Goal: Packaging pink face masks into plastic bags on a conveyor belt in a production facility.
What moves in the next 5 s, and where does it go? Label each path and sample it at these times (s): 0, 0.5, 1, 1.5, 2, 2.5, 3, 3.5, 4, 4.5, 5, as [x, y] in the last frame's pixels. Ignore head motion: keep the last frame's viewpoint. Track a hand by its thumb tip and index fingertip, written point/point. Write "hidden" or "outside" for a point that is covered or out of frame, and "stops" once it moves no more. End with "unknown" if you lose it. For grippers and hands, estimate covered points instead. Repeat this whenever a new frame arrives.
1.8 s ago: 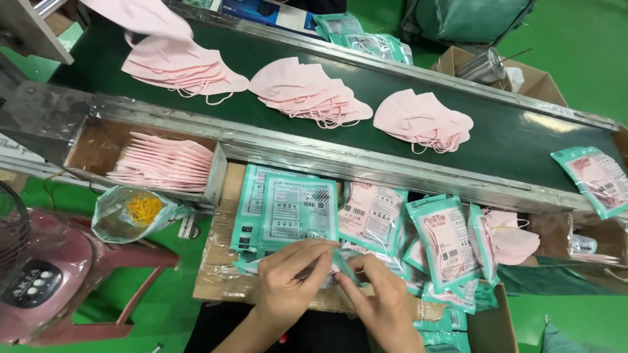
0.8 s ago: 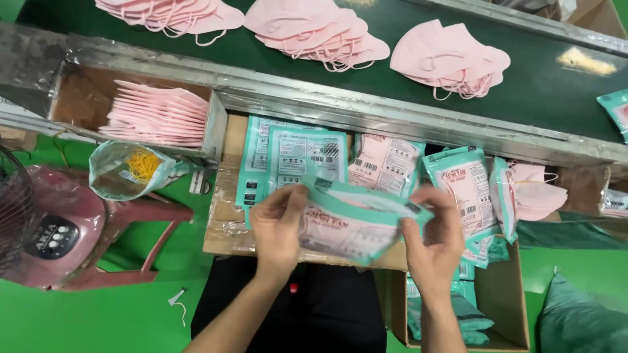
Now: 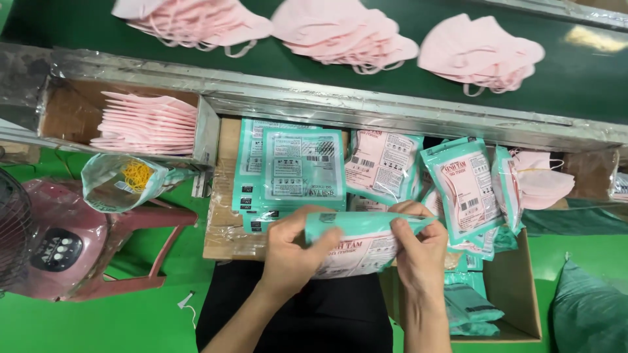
teal plastic mask bag: [361, 242] [365, 243] [367, 250] [362, 252] [359, 237] [395, 189] [395, 176] stops
stack of pink face masks: [479, 53] [479, 53] [479, 53] [479, 53] [479, 53] [572, 85] [405, 201] [367, 249] [399, 236] [333, 224] [363, 242]
teal plastic mask bag: [304, 166] [304, 166] [304, 166] [304, 166] [304, 166] [304, 166] [304, 166] [304, 166] [302, 168] [299, 168] [368, 152]
left hand: [334, 229]/[331, 217] [347, 240]/[345, 230] [347, 243]/[350, 237] [360, 250]/[356, 243] [353, 226]/[353, 221] [414, 242]/[415, 194] [416, 242]/[394, 207] [361, 266]/[338, 214] [315, 227]/[319, 212] [307, 206]/[309, 195] [328, 235]/[313, 219]
right hand: [391, 223]/[394, 225] [397, 234]/[397, 234] [398, 249]/[399, 248] [390, 250]/[393, 254] [409, 224]/[413, 210] [583, 86]/outside [395, 271]/[442, 214] [358, 268]/[393, 213] [414, 235]/[414, 222] [355, 205]/[354, 192] [395, 206]/[396, 197]

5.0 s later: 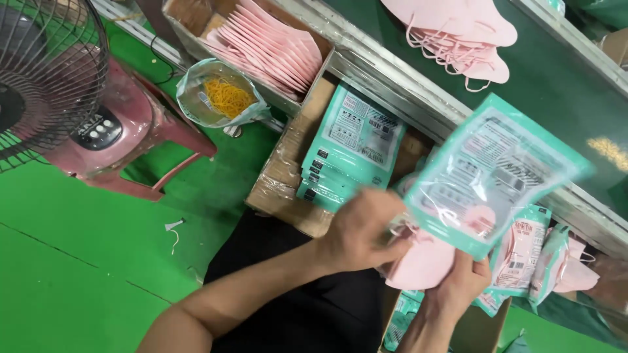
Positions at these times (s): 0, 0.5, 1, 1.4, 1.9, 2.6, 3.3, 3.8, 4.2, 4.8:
stack of pink face masks: [428, 255] [420, 209] [421, 220] [419, 258] [418, 263] [414, 261] [403, 266] [393, 259] [428, 235] [450, 215]
teal plastic mask bag: [491, 175] [411, 165] [409, 215] [413, 247] [413, 254] [403, 253] [401, 261] [391, 253] [433, 232] [452, 211]
stack of pink face masks: [455, 32] [455, 32] [455, 32] [455, 32] [455, 32] [455, 32] [455, 32] [455, 32] [455, 32] [551, 125]
left hand: [410, 237]/[405, 218] [399, 217]/[393, 204] [433, 272]/[445, 248] [394, 217]/[393, 210] [409, 238]/[409, 227] [418, 256]/[419, 246] [414, 249]/[413, 240] [392, 228]/[391, 224] [435, 174]/[438, 167] [562, 151]/[582, 145]
right hand: [458, 232]/[458, 223] [425, 241]/[421, 224] [423, 248]/[437, 239] [465, 248]/[471, 239] [451, 250]/[449, 251] [425, 266]/[438, 267] [422, 263]/[430, 261] [426, 257]/[434, 257] [458, 254]/[466, 233] [558, 261]/[576, 242]

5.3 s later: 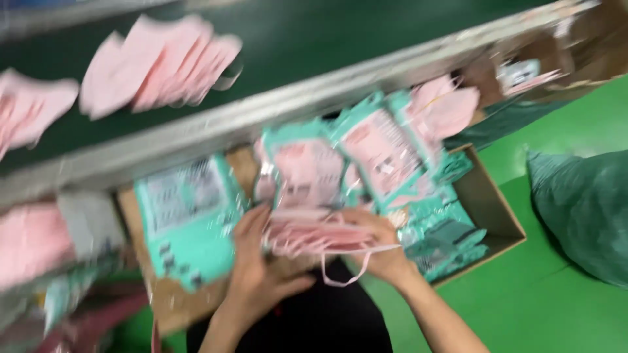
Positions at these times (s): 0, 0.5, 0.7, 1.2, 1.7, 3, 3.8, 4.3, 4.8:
stack of pink face masks: [322, 233] [301, 240] [299, 240] [304, 245] [303, 217] [230, 221] [249, 243] [263, 261] [250, 292]
teal plastic mask bag: [186, 204] [186, 204] [186, 204] [186, 204] [186, 204] [169, 197] [205, 274] [270, 251] [253, 278]
left hand: [305, 268]/[270, 209] [304, 260]/[259, 204] [302, 258]/[266, 206] [306, 257]/[268, 208] [242, 249]/[223, 224] [213, 246]/[206, 231] [228, 282]/[213, 261] [213, 275]/[207, 259] [215, 273]/[209, 271]
right hand: [332, 248]/[333, 213] [308, 256]/[330, 186] [304, 262]/[323, 185] [303, 260]/[325, 194] [324, 211]/[320, 201] [241, 218]/[246, 194] [286, 246]/[274, 228] [323, 206]/[319, 198] [285, 252]/[289, 247]

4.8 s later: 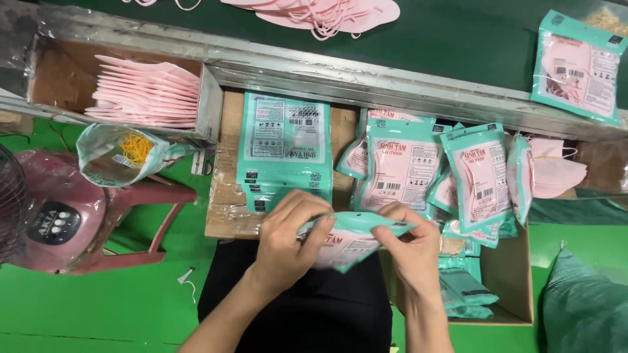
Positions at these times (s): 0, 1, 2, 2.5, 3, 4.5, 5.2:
stack of pink face masks: [348, 247] [347, 242] [342, 249] [342, 250] [375, 244] [459, 169] [459, 169]
teal plastic mask bag: [351, 238] [333, 235] [342, 240] [343, 242] [380, 233] [459, 167] [459, 167]
stack of empty teal plastic bags: [286, 152] [286, 152] [286, 152] [286, 152] [286, 152] [265, 141] [275, 142]
left hand: [330, 217]/[326, 213] [342, 241]/[339, 229] [313, 229]/[309, 219] [317, 234]/[316, 227] [353, 216]/[354, 213] [206, 139]/[210, 128] [202, 144]/[206, 133]
right hand: [375, 231]/[381, 228] [354, 238]/[357, 234] [374, 228]/[377, 224] [377, 236]/[374, 220] [402, 246]/[408, 228] [276, 172]/[305, 140] [236, 167]/[274, 122]

